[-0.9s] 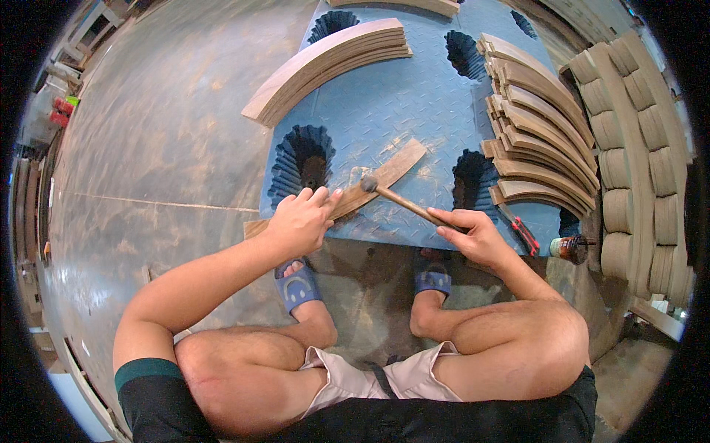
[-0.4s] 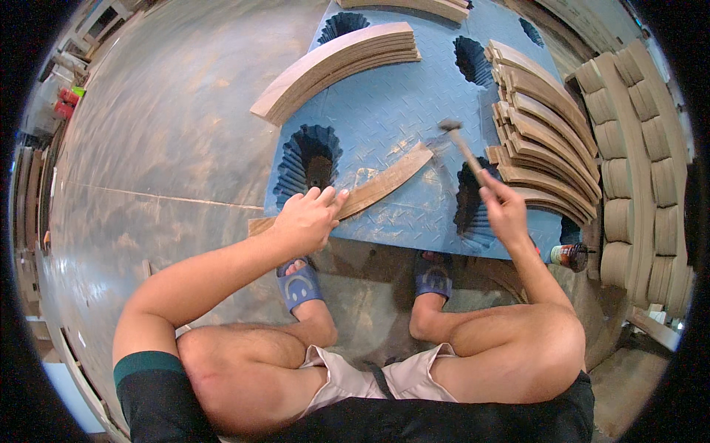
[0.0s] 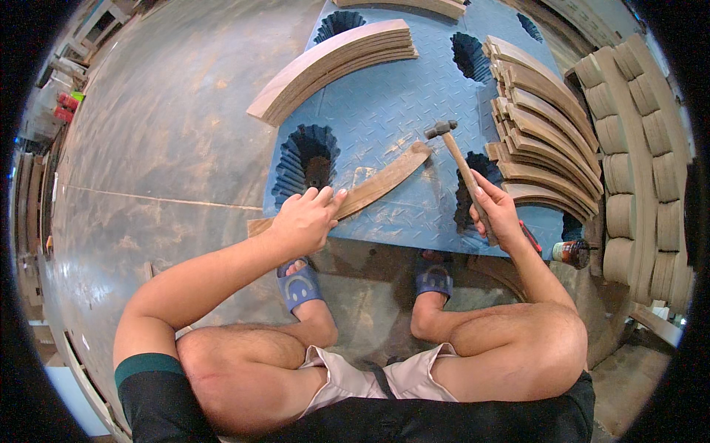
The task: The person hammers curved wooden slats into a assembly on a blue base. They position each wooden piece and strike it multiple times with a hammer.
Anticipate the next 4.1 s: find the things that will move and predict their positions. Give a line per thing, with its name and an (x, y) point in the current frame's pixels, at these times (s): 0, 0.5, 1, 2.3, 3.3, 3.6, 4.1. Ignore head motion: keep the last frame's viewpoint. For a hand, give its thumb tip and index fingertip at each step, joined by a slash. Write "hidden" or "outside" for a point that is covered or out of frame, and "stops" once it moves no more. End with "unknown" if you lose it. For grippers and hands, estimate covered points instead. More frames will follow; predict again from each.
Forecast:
wooden-handled hammer: (463, 167) (450, 172) (449, 173) (463, 175) (440, 187) (414, 205) (406, 211)
right hand: (476, 188)/(469, 173) (468, 195)/(460, 180) (466, 196)/(458, 182) (475, 191)/(466, 178) (460, 206)/(449, 194) (442, 217)/(431, 206) (436, 227)/(425, 214)

